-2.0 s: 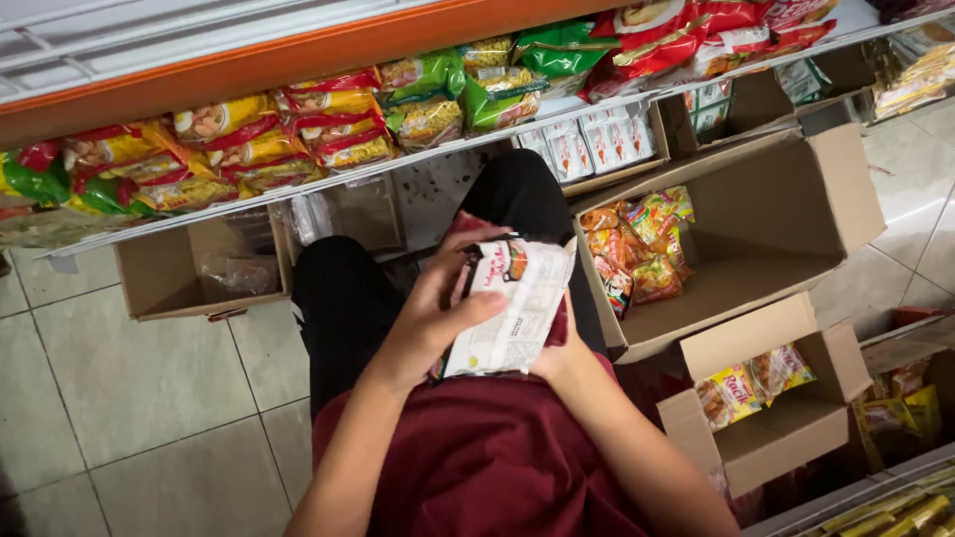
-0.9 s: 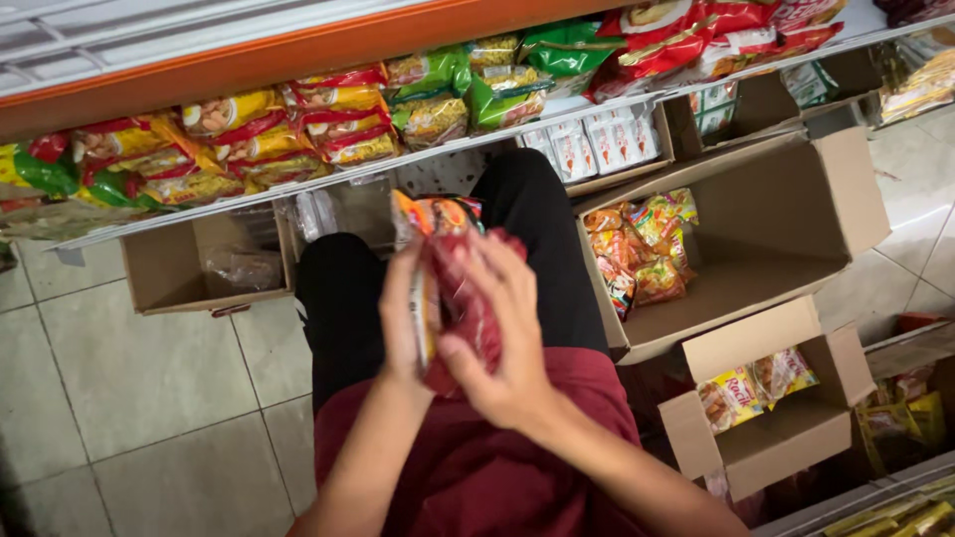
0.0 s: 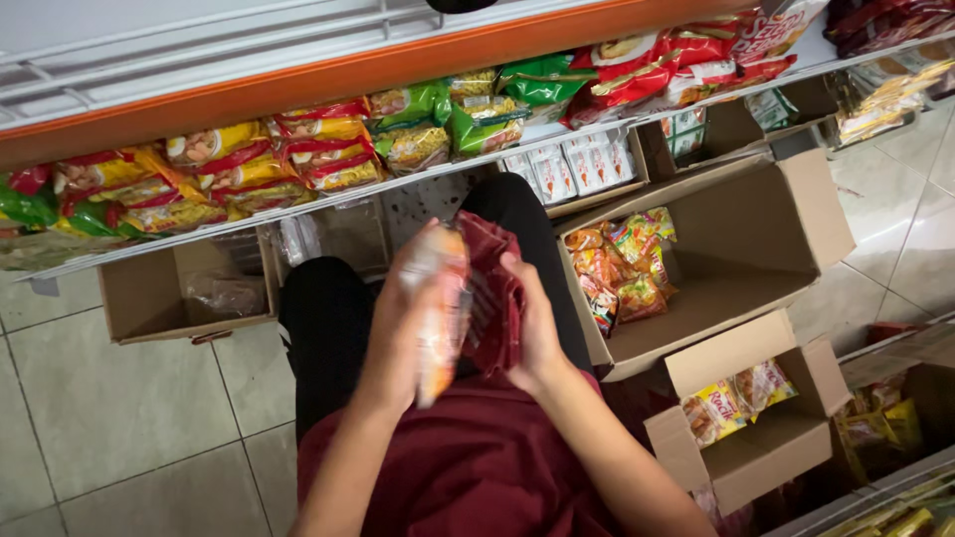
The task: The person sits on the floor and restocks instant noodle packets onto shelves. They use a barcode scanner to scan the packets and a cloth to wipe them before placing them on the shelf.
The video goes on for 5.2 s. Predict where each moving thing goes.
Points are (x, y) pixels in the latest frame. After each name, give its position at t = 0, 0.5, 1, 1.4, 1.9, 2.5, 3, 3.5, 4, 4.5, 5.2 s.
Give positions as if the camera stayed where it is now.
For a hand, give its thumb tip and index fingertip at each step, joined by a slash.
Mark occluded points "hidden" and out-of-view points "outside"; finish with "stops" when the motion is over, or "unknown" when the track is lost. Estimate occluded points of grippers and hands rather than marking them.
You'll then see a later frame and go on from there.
black and white instant noodle packet: (439, 310) (466, 287) (427, 272) (346, 261) (313, 244) (318, 262) (354, 287) (317, 286) (321, 285) (439, 268) (885, 81)
dark red checked cloth: (491, 294) (510, 300) (510, 273) (270, 135) outside stops
black barcode scanner: (460, 4) (460, 4) (460, 4) (460, 4) outside outside (429, 186) (413, 287) (468, 322) (506, 209) (947, 158)
left hand: (438, 281)/(434, 232) (452, 268)/(429, 219) (438, 297)/(415, 231) (358, 261)/(304, 195) (333, 262)/(281, 204) (320, 260)/(299, 210) (361, 287)/(343, 237) (320, 285)/(310, 242) (319, 284)/(312, 241) (448, 302)/(424, 203) outside
right hand: (507, 255)/(456, 261) (462, 313)/(470, 259) (470, 291)/(474, 252) (277, 178)/(181, 40) outside (608, 28)/outside (386, 256)/(398, 238) (450, 333)/(413, 289) (505, 363)/(454, 309) (494, 248)/(474, 241) (936, 131)/(937, 86)

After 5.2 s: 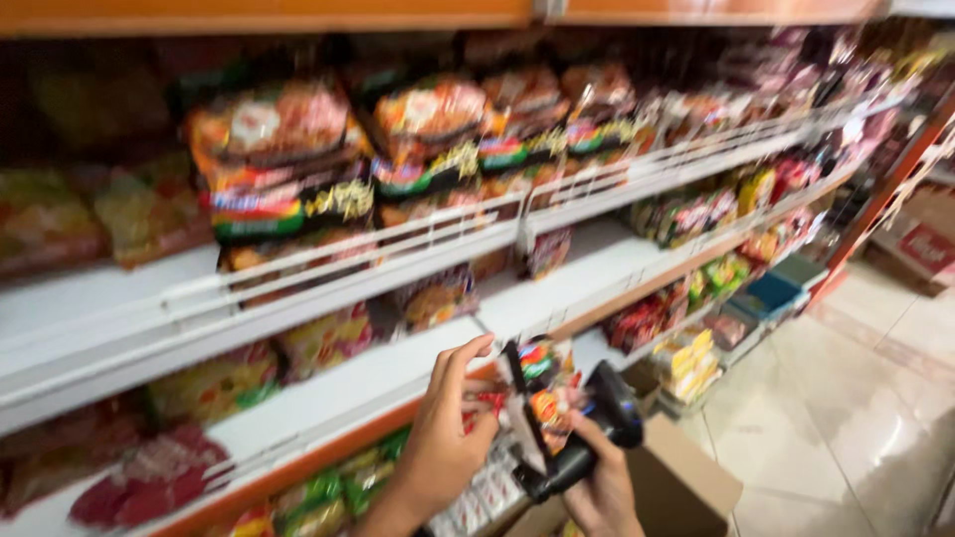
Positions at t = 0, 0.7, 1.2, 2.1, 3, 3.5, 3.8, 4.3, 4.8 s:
black and white instant noodle packet: (540, 400) (614, 78) (625, 79) hidden hidden hidden hidden hidden hidden
black barcode scanner: (600, 425) (694, 105) (679, 90) (605, 392) outside outside outside outside outside
left hand: (494, 411)/(490, 339) (618, 160)/(624, 132) (622, 108)/(610, 105) (566, 401)/(560, 374) outside outside outside outside outside/(419, 527)
right hand: (575, 416)/(568, 393) (645, 98)/(656, 94) (654, 72)/(639, 71) (579, 413)/(579, 403) outside outside outside outside outside

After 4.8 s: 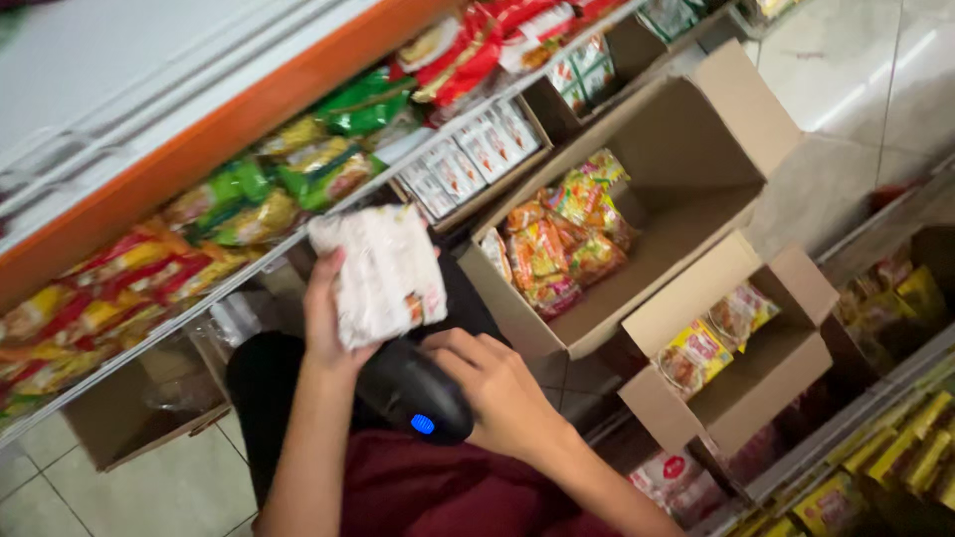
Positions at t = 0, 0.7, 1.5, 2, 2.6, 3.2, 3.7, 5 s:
black and white instant noodle packet: (380, 274) (223, 392) (154, 424) (169, 419) (176, 419) (216, 417) (181, 403) (308, 361)
dark red checked cloth: outside outside outside outside outside (146, 424) (227, 451) (289, 278)
black barcode scanner: (416, 392) (310, 283) (12, 73) outside (8, 89) stops
left hand: (334, 252)/(391, 219) (148, 401)/(204, 343) (156, 464)/(181, 381) (191, 465)/(193, 371) (204, 462)/(122, 366) (249, 448)/(170, 345) (126, 427)/(198, 373) (260, 395)/(244, 345)
right hand: (435, 415)/(427, 357) (282, 339)/(289, 298) (31, 202)/(61, 43) outside/(0, 35) outside (167, 446)/(168, 419) (255, 477)/(204, 441) (347, 304)/(307, 316)

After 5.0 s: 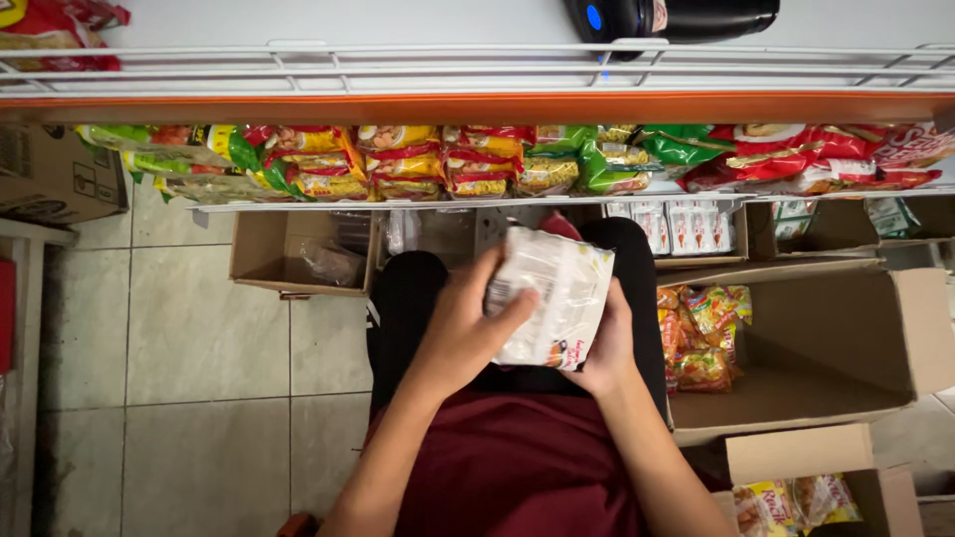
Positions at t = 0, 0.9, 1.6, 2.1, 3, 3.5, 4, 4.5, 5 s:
black and white instant noodle packet: (549, 298) (472, 284) (430, 221) (446, 177) (578, 119) (539, 104) (514, 118) (499, 121) (529, 131)
dark red checked cloth: (561, 227) (514, 281) outside outside stops
black barcode scanner: (657, 18) (657, 18) (657, 18) (657, 18) (657, 18) outside outside outside (660, 254)
left hand: (531, 299)/(521, 254) (463, 263)/(494, 256) (397, 243)/(424, 211) (495, 219)/(393, 114) (567, 156)/(543, 87) (533, 138)/(512, 86) (505, 151)/(482, 98) (490, 144)/(457, 81) (522, 166)/(483, 115)
right hand: (598, 275)/(548, 263) (496, 305)/(518, 257) (481, 66)/(508, 3) (499, 216)/(464, 169) (719, 135)/(775, 88) (629, 22)/outside (621, 13)/outside (746, 9)/(730, 36) (616, 295)/(621, 286)

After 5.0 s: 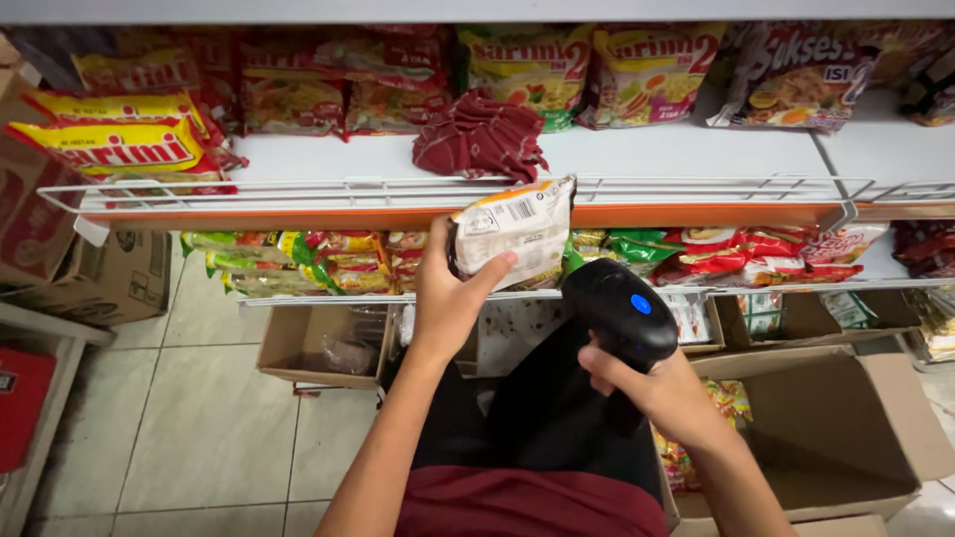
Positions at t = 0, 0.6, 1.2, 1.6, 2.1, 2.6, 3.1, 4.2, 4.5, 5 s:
black and white instant noodle packet: (513, 233) (553, 236) (836, 284) outside outside outside outside hidden hidden hidden
dark red checked cloth: (479, 139) (479, 139) (479, 139) (479, 139) (479, 139) (479, 139) (479, 139) (479, 139) (479, 139) (530, 155)
black barcode scanner: (619, 321) (687, 349) (933, 334) outside outside outside outside (704, 166) (634, 155) (627, 148)
left hand: (509, 255)/(481, 223) (546, 267)/(512, 220) (763, 297)/(830, 254) outside outside outside outside (697, 229)/(699, 205) (567, 198)/(541, 113) (532, 156)/(508, 133)
right hand: (588, 353)/(593, 349) (647, 380)/(654, 382) outside/(900, 282) outside outside outside outside (702, 222)/(727, 167) (631, 210)/(655, 147) (607, 187)/(645, 145)

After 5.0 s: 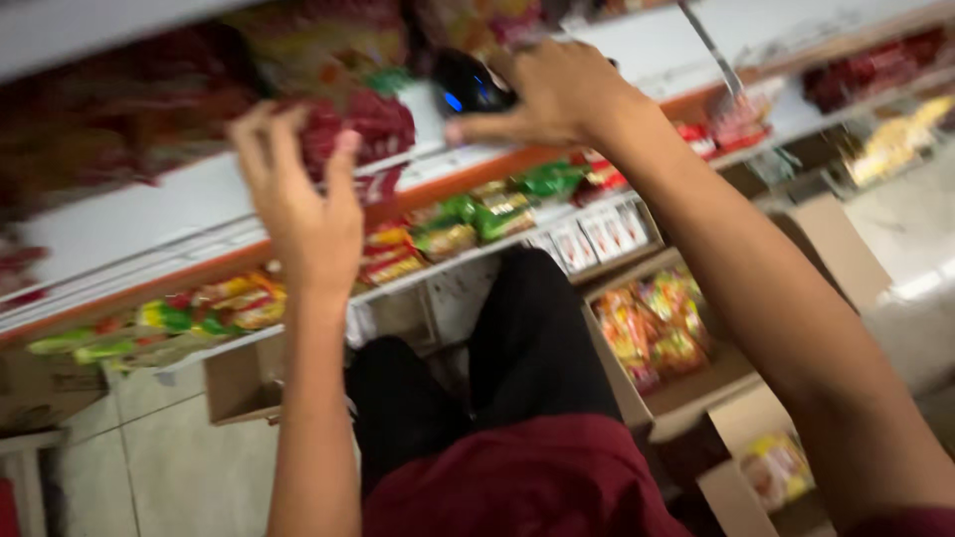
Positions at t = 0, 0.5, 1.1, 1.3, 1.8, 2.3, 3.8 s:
black and white instant noodle packet: hidden hidden hidden hidden hidden (665, 302) (502, 341)
dark red checked cloth: (358, 137) (547, 197) (648, 261) (634, 263) (616, 270) (642, 267) (534, 311)
black barcode scanner: (480, 84) (515, 95) stops
left hand: (355, 141)/(317, 123) (551, 235)/(516, 206) (637, 242)/(617, 232) (621, 247)/(598, 240) (602, 254)/(583, 249) (613, 260)/(594, 244) (478, 360)/(458, 296)
right hand: (464, 142)/(497, 74) (620, 111)/(634, 85) (591, 340)/(592, 327) (574, 314)/(575, 295) (564, 306)/(569, 295) (667, 324)/(672, 322) (527, 336)/(548, 274)

